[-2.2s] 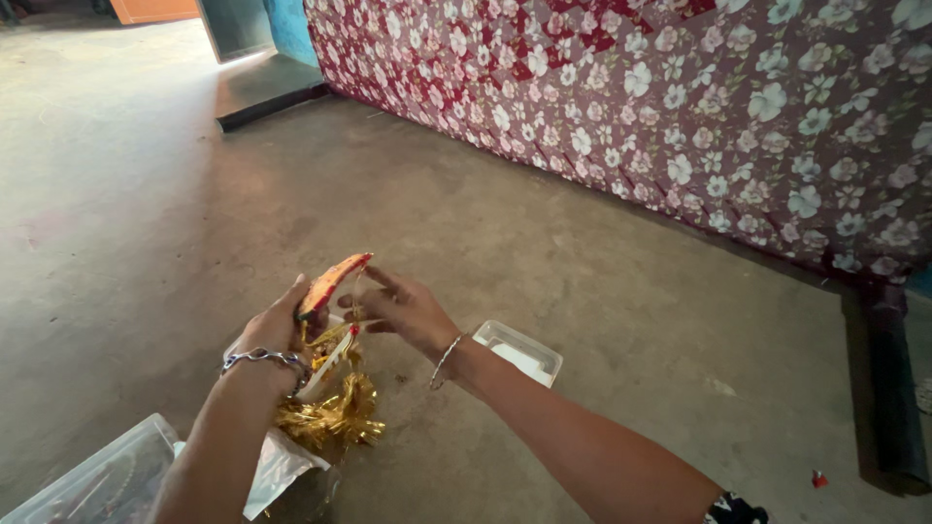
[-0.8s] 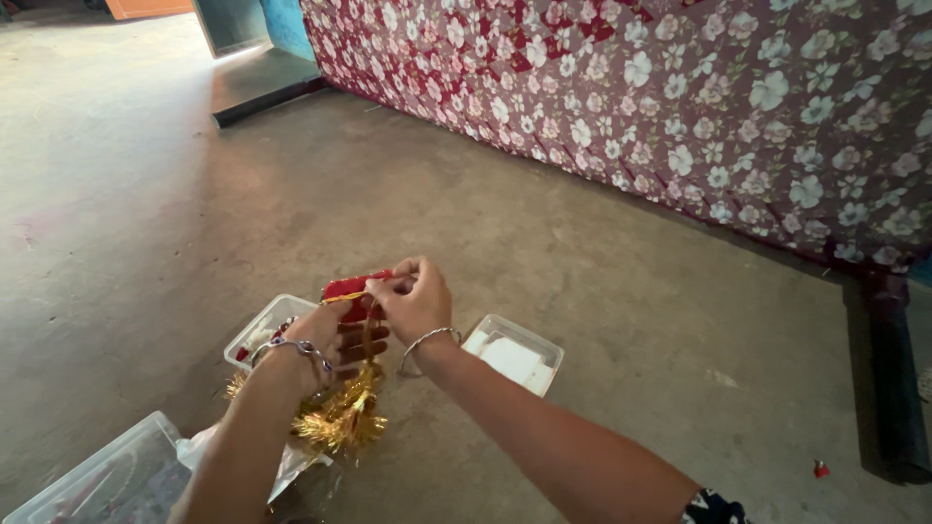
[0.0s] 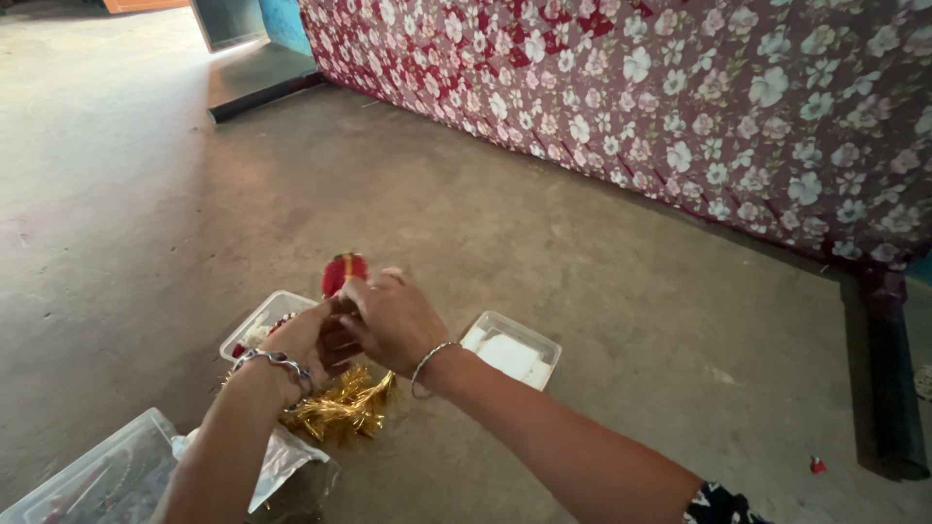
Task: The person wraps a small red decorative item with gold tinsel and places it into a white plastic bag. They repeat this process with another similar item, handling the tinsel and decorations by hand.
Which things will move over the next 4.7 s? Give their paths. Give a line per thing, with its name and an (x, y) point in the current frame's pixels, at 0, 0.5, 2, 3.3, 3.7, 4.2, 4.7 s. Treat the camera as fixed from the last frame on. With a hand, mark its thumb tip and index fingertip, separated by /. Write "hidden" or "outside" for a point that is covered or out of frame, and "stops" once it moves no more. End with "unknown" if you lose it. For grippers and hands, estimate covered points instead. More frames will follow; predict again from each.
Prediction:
red oval decorative item: (344, 291) (306, 300) (361, 348) (355, 312) (360, 324) (359, 313) (385, 299)
left hand: (336, 298)/(353, 314) (319, 298)/(327, 318) (349, 311)/(344, 302) (345, 299)/(338, 289) (349, 310)/(328, 310) (345, 295)/(334, 283) (349, 322)/(334, 332)
right hand: (343, 322)/(347, 301) (344, 319)/(350, 305) (348, 334)/(341, 294) (355, 298)/(348, 288) (358, 304)/(350, 294) (356, 291)/(358, 289) (384, 283)/(391, 286)

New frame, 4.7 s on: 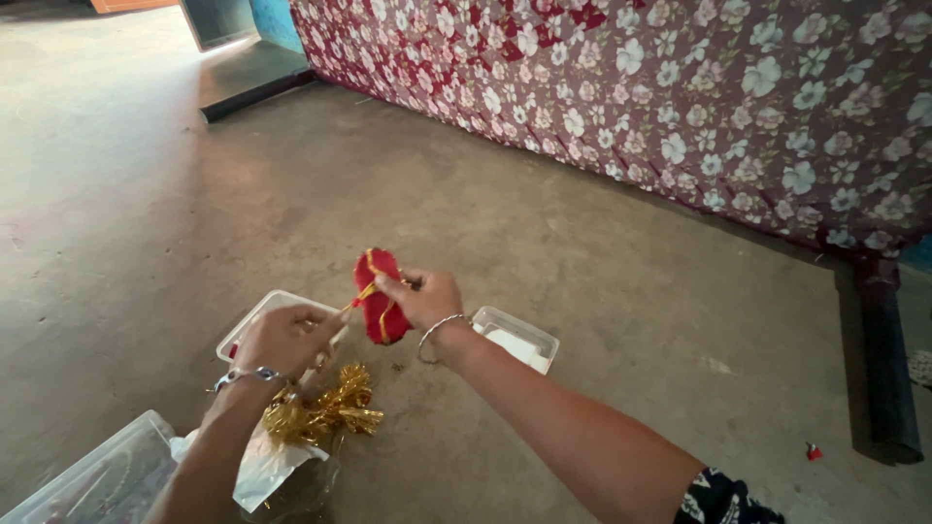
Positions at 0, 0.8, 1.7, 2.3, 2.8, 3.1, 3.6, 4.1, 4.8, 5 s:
red oval decorative item: (380, 295) (388, 309) (364, 331) (356, 321) (362, 331) (362, 323) (392, 324) (367, 348) (364, 331) (378, 319)
gold tinsel garland: (323, 410) (326, 403) (328, 426) (321, 436) (316, 441) (319, 433) (318, 432) (322, 416) (321, 421) (312, 422)
left hand: (344, 319)/(329, 330) (295, 321)/(283, 297) (337, 297)/(328, 291) (344, 297)/(327, 330) (343, 303)/(333, 335) (346, 298)/(328, 318) (326, 310)/(317, 312) (344, 312)/(329, 316) (348, 313)/(336, 305) (341, 345)/(326, 330)
right hand: (378, 279)/(386, 282) (385, 294)/(392, 297) (357, 316)/(362, 312) (354, 299)/(355, 305) (355, 315)/(360, 309) (356, 310)/(363, 309) (386, 311)/(397, 298) (359, 327)/(366, 331) (356, 321)/(360, 325) (375, 308)/(377, 307)

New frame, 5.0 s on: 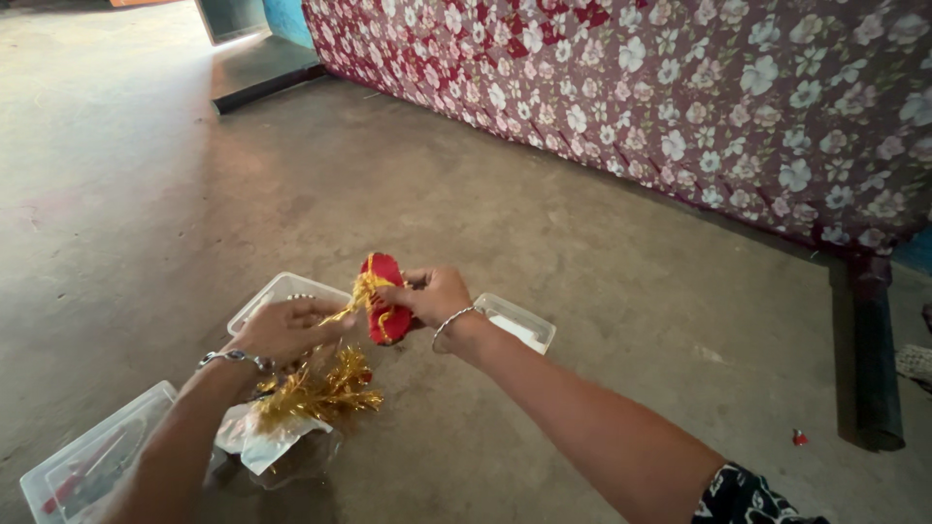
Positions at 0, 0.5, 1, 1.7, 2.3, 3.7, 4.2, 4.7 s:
red oval decorative item: (384, 298) (412, 278) (378, 293) (379, 281) (406, 297) (366, 285) (379, 305) (387, 322)
gold tinsel garland: (322, 387) (329, 381) (343, 381) (344, 381) (334, 369) (319, 342) (332, 324) (360, 328)
left hand: (349, 322)/(335, 309) (268, 324)/(252, 304) (365, 295)/(352, 264) (370, 297)/(352, 312) (344, 298)/(342, 293) (298, 282)/(299, 289) (345, 288)/(349, 291) (368, 299)/(360, 296)
right hand: (382, 288)/(384, 288) (411, 269)/(413, 273) (373, 285)/(377, 281) (374, 260)/(378, 272) (397, 280)/(412, 281) (365, 266)/(364, 271) (375, 282)/(378, 297) (383, 284)/(376, 304)

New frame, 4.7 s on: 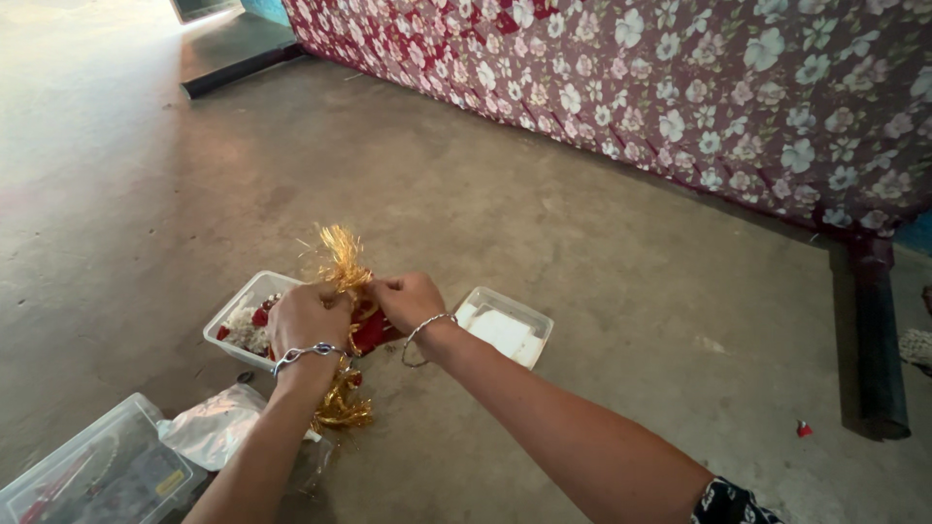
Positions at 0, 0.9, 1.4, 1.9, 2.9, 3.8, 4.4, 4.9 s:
red oval decorative item: (371, 320) (380, 311) (374, 307) (382, 334) (378, 325) (403, 215) (375, 293) (387, 317)
gold tinsel garland: (342, 327) (358, 314) (350, 340) (348, 368) (347, 359) (317, 271) (351, 312) (361, 322)
left hand: (350, 296)/(342, 292) (367, 301)/(336, 263) (347, 299)/(333, 274) (352, 328)/(368, 298) (356, 298)/(364, 270) (214, 293)/(216, 294) (304, 296)/(289, 261) (353, 318)/(370, 273)
right hand: (365, 279)/(359, 301) (381, 278)/(376, 293) (360, 291)/(370, 299) (360, 321)/(360, 317) (358, 303)/(366, 307) (408, 200)/(409, 207) (365, 283)/(380, 284) (368, 298)/(381, 301)

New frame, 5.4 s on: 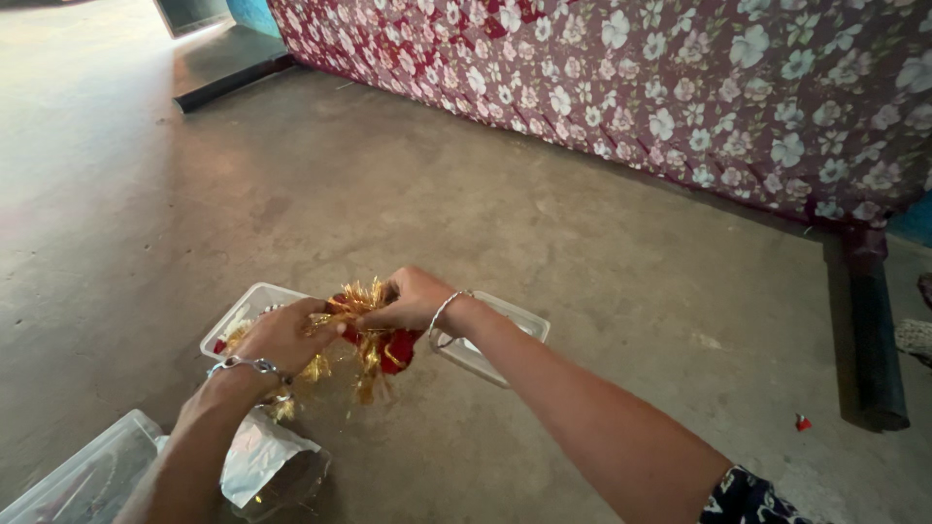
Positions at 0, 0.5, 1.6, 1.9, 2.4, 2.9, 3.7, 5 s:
red oval decorative item: (373, 333) (380, 354) (374, 306) (385, 293) (407, 261) (337, 292) (317, 312) (286, 327)
gold tinsel garland: (345, 338) (354, 348) (308, 335) (315, 334) (354, 315) (345, 348) (345, 356) (310, 358)
left hand: (341, 328)/(325, 307) (340, 337)/(333, 319) (366, 332)/(348, 294) (396, 317)/(376, 292) (319, 384)/(308, 360) (327, 264)/(343, 280) (314, 284)/(331, 296) (276, 279)/(263, 318)
right hand: (358, 325)/(376, 318) (372, 337)/(384, 341) (367, 279)/(364, 306) (381, 281)/(384, 298) (411, 241)/(411, 253) (347, 273)/(350, 280) (329, 297)/(339, 279) (336, 313)/(331, 328)

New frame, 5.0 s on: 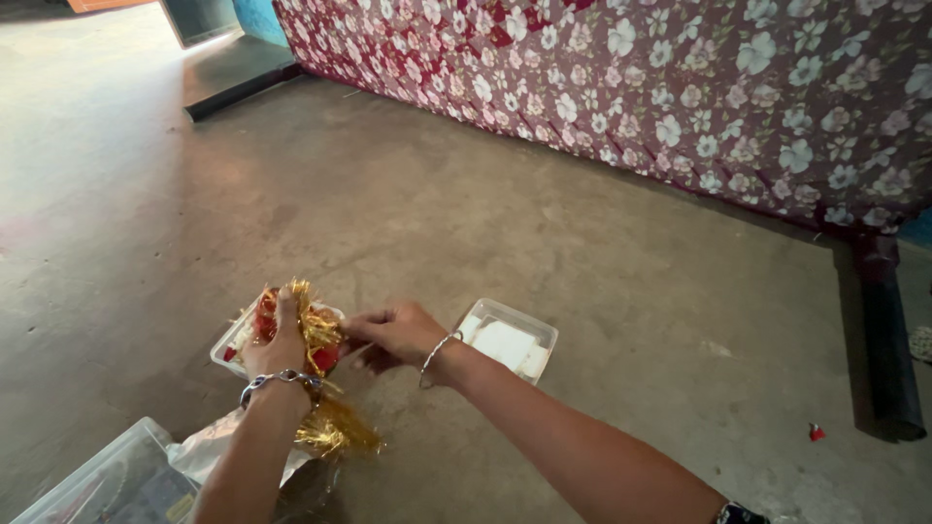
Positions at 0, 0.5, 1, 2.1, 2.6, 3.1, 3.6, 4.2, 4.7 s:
red oval decorative item: (296, 333) (331, 321) (343, 332) (410, 281) (373, 302) (363, 321) (352, 333) (360, 336) (369, 332)
gold tinsel garland: (319, 364) (334, 357) (334, 357) (366, 307) (326, 322) (321, 316) (325, 307) (334, 300) (337, 310)
left hand: (286, 286)/(273, 324) (289, 284)/(306, 317) (316, 299)/(299, 302) (381, 294)/(416, 347) (274, 305)/(273, 318) (335, 301)/(346, 315) (285, 283)/(355, 305) (310, 276)/(327, 288) (346, 310)/(343, 306)
right hand: (346, 320)/(340, 335) (334, 293)/(325, 301) (324, 315)/(328, 315) (402, 268)/(408, 261) (366, 292)/(380, 284) (358, 316)/(376, 305) (327, 323)/(347, 311) (342, 311)/(332, 313) (358, 300)/(352, 313)

